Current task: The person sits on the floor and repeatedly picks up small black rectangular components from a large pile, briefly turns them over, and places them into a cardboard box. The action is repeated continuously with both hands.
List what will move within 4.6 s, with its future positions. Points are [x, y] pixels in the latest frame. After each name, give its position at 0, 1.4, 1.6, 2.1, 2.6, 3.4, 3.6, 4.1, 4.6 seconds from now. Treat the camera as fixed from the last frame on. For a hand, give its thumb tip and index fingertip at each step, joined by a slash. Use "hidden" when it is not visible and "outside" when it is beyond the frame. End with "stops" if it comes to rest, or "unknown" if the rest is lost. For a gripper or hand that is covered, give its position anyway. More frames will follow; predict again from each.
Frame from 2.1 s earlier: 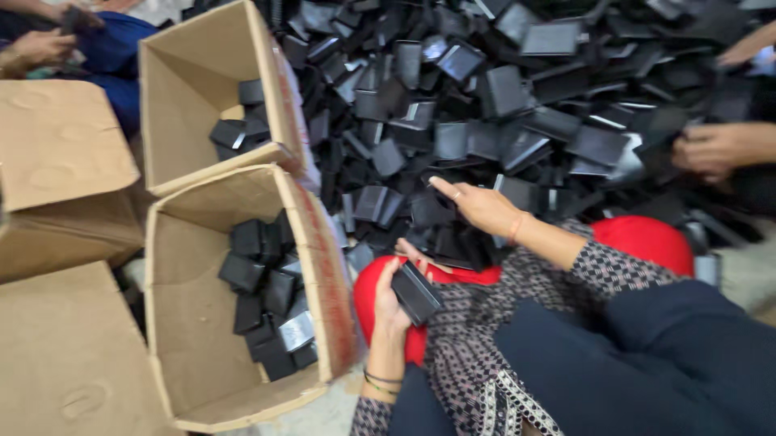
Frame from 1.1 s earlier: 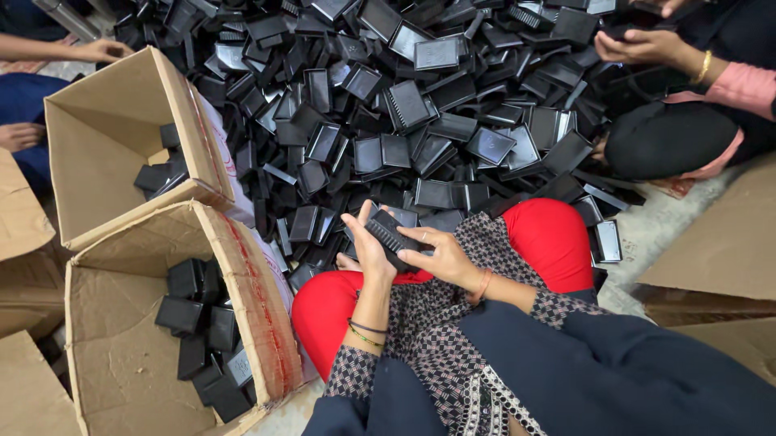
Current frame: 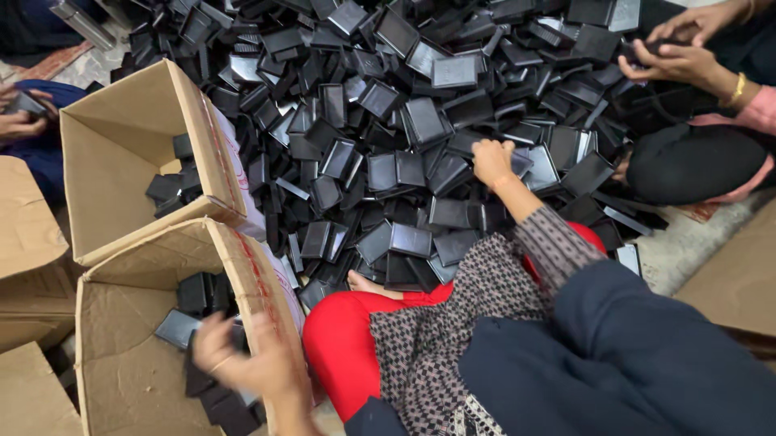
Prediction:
black plastic case: hidden [389, 225] [389, 226] [385, 239] [363, 227] [223, 275] stops
black plastic case: hidden hidden hidden hidden hidden [360, 222] [364, 230] [396, 251] [397, 248]
black plastic case half: hidden [373, 174] [373, 174] [373, 174] [373, 174] [373, 174] [374, 171] [404, 188] [403, 215]
left hand: [261, 321]/[232, 326] [339, 217]/[364, 200] [333, 219]/[363, 200] [332, 223]/[367, 208] [304, 241]/[325, 223] [331, 207]/[345, 199] [336, 223]/[330, 209] [372, 207]/[393, 216] [377, 213]/[394, 213]
right hand: [472, 155]/[474, 150] [373, 244]/[371, 221] [375, 243]/[373, 221] [378, 278]/[366, 237] [339, 256]/[339, 230] [354, 213]/[351, 202] [363, 195]/[367, 176] [401, 197]/[412, 192] [406, 208]/[413, 185]

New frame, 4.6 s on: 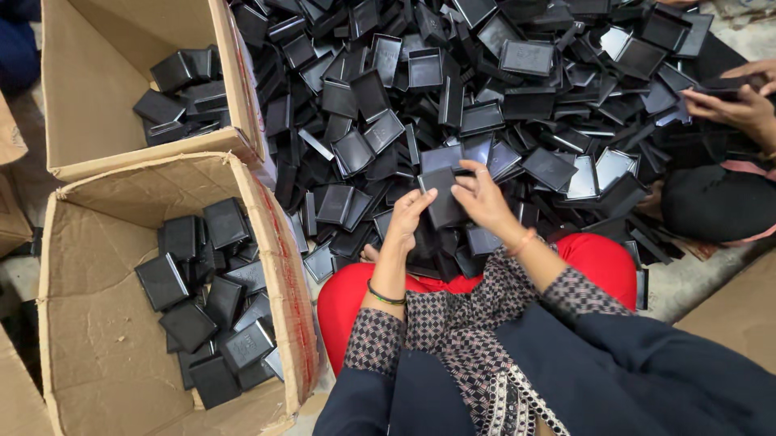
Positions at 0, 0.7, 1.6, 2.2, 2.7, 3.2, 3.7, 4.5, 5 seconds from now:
black plastic case: [423, 230] [424, 213] [369, 192] [195, 276] hidden hidden hidden hidden hidden
black plastic case: hidden [453, 193] [453, 193] [457, 195] [426, 217] [411, 209] [433, 224] [447, 259] [271, 283]
black plastic case half: hidden hidden hidden hidden hidden [424, 95] [453, 201] hidden hidden
black plastic case: hidden hidden hidden hidden hidden hidden hidden [513, 233] [486, 230]
left hand: [420, 190]/[434, 193] [393, 184]/[409, 179] [323, 202]/[349, 168] [378, 178]/[394, 179] [413, 191]/[394, 181] [397, 178]/[397, 181] [439, 194]/[445, 191] [384, 226]/[409, 224] [219, 309]/[169, 295]
right hand: [456, 191]/[465, 168] [420, 228]/[422, 199] [390, 212]/[394, 181] [454, 213]/[477, 181] [427, 238]/[423, 210] [422, 106]/[416, 98] [458, 230]/[473, 189] [460, 282]/[462, 253] [489, 240]/[482, 203]

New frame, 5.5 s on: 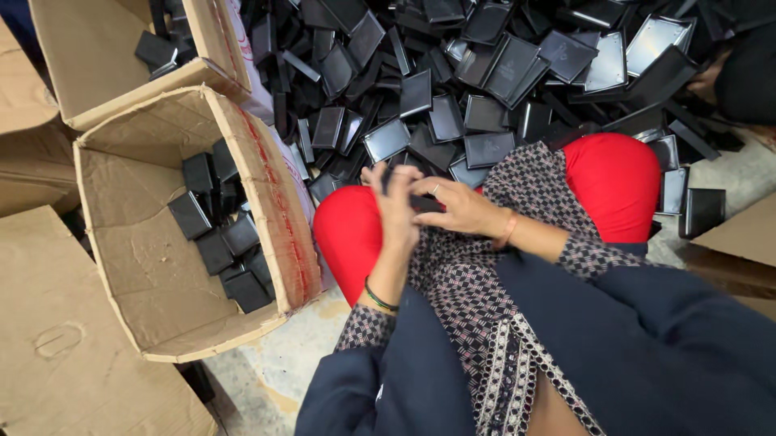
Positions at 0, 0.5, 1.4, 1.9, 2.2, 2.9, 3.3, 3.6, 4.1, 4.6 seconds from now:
black plastic case: [410, 194] [313, 210] [327, 116] [387, 103] [393, 111] [387, 99] [398, 100] [401, 102] [405, 105] [407, 105]
left hand: [397, 174]/[386, 163] [284, 195]/[282, 189] [299, 101]/[305, 97] [370, 88]/[373, 89] [382, 101]/[383, 100] [365, 105]/[369, 106] [366, 101]/[372, 102] [366, 97]/[371, 99] [378, 105]/[381, 108] [370, 93]/[374, 97]
right hand: [421, 220]/[417, 192] [424, 144]/[414, 132] [441, 108]/[419, 93] outside unknown

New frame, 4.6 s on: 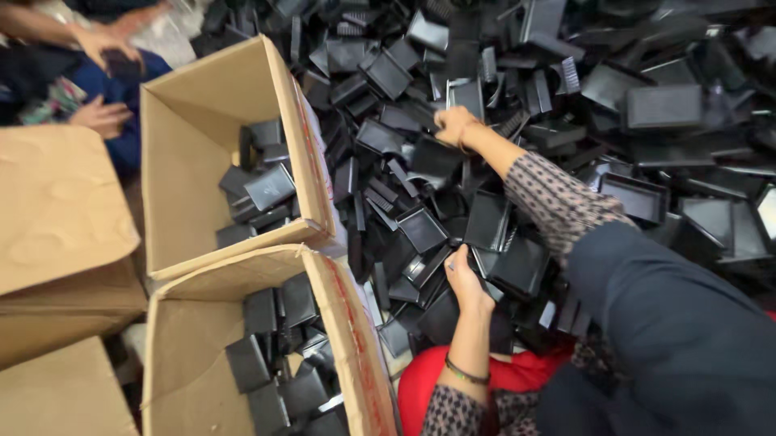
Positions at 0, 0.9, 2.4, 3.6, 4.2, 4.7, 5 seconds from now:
black plastic case: [512, 266] outside [572, 358] [523, 344] [527, 342] [525, 341] [521, 343]
black plastic case half: hidden hidden hidden hidden hidden [708, 306] [617, 277]
left hand: [462, 245]/[464, 247] [488, 400]/[485, 384] [556, 355]/[550, 340] [515, 346]/[509, 336] [517, 340]/[512, 335] [514, 340]/[505, 323] [509, 336]/[504, 327]
right hand: [428, 136]/[429, 122] outside [772, 419]/[773, 406] [738, 387]/[703, 370] [726, 340]/[692, 329] [707, 315]/[675, 305] [611, 281]/[600, 265]

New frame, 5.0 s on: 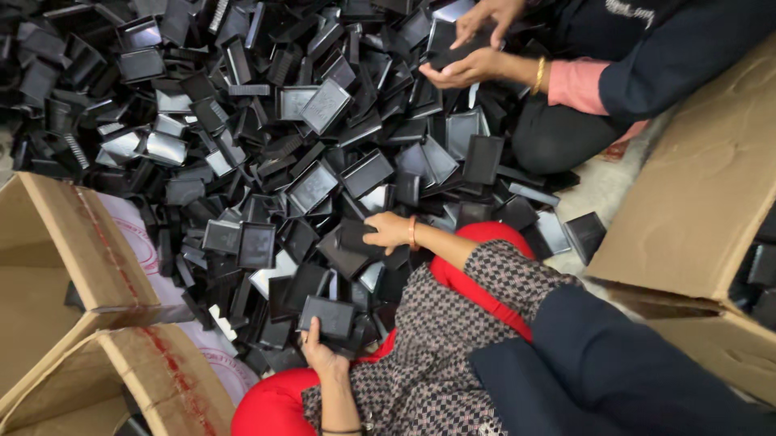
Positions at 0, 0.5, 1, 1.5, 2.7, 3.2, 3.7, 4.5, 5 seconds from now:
black plastic case: [327, 319] [325, 317] [328, 327] [329, 365] [330, 386] outside outside hidden hidden
black plastic case half: [360, 237] [353, 260] [353, 260] [353, 260] hidden hidden hidden hidden hidden
black plastic case: hidden hidden hidden hidden hidden hidden hidden [381, 287] [329, 271]
left hand: [314, 319]/[312, 313] [312, 316]/[313, 307] [301, 325]/[318, 309] [278, 353]/[309, 319] [291, 360]/[321, 350] [270, 404]/[263, 420] outside [343, 335]/[336, 321] [326, 319]/[333, 307]
right hand: [367, 240]/[367, 229] [328, 196]/[332, 159] [338, 346]/[324, 307] [341, 388]/[328, 350] [359, 404]/[336, 373] [304, 421]/[296, 395] [460, 330]/[466, 293] [376, 277]/[370, 272] [340, 280]/[313, 244]

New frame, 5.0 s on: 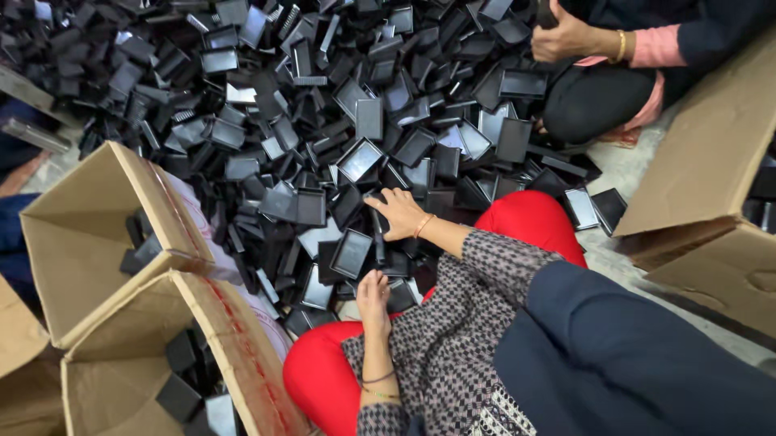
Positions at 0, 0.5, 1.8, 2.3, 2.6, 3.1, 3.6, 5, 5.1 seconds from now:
black plastic case: [378, 224] [349, 293] [369, 311] [361, 323] [363, 302] [219, 395] hidden hidden hidden
black plastic case: hidden hidden [349, 259] [349, 259] [349, 259] [348, 257] [343, 295] [371, 301] [368, 304]
left hand: [372, 270]/[376, 265] [345, 285]/[319, 271] [313, 308]/[342, 291] [319, 311]/[337, 309] [323, 309]/[337, 304] [244, 368]/[212, 406] [322, 281]/[310, 277] [353, 300]/[339, 281] [359, 299]/[334, 283]
right hand: [387, 234]/[367, 198] [399, 267]/[397, 245] [382, 337]/[361, 305] [379, 342]/[360, 313] [380, 316]/[371, 291] [361, 294]/[349, 278] [376, 293]/[365, 276] [384, 328]/[367, 295] [386, 325]/[368, 293]

